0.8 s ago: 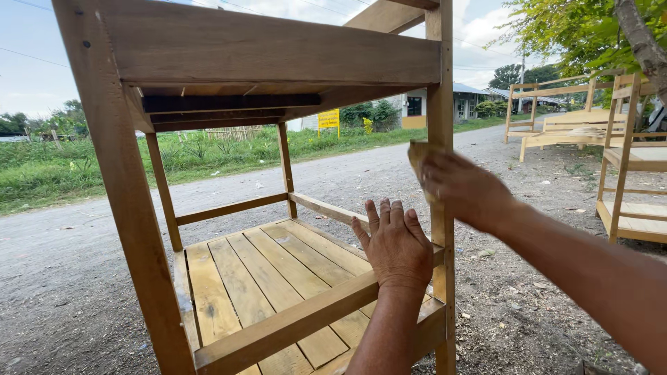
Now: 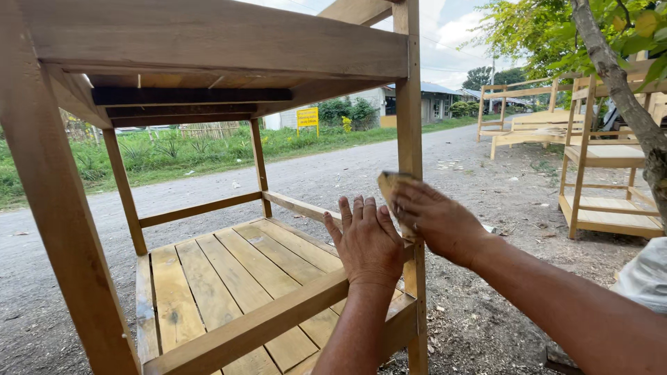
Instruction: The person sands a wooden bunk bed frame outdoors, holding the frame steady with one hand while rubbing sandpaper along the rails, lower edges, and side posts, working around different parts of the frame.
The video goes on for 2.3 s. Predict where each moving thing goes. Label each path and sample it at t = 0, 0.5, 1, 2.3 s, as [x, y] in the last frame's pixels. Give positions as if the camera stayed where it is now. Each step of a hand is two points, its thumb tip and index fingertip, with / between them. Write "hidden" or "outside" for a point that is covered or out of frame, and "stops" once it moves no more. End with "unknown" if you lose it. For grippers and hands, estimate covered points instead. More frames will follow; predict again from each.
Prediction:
folded tan sandpaper: [394, 193] [394, 204] [404, 213] [419, 297]
right hand: [415, 210]/[394, 196] [416, 227]/[390, 212] [423, 231]/[401, 217] [415, 312]/[401, 299]

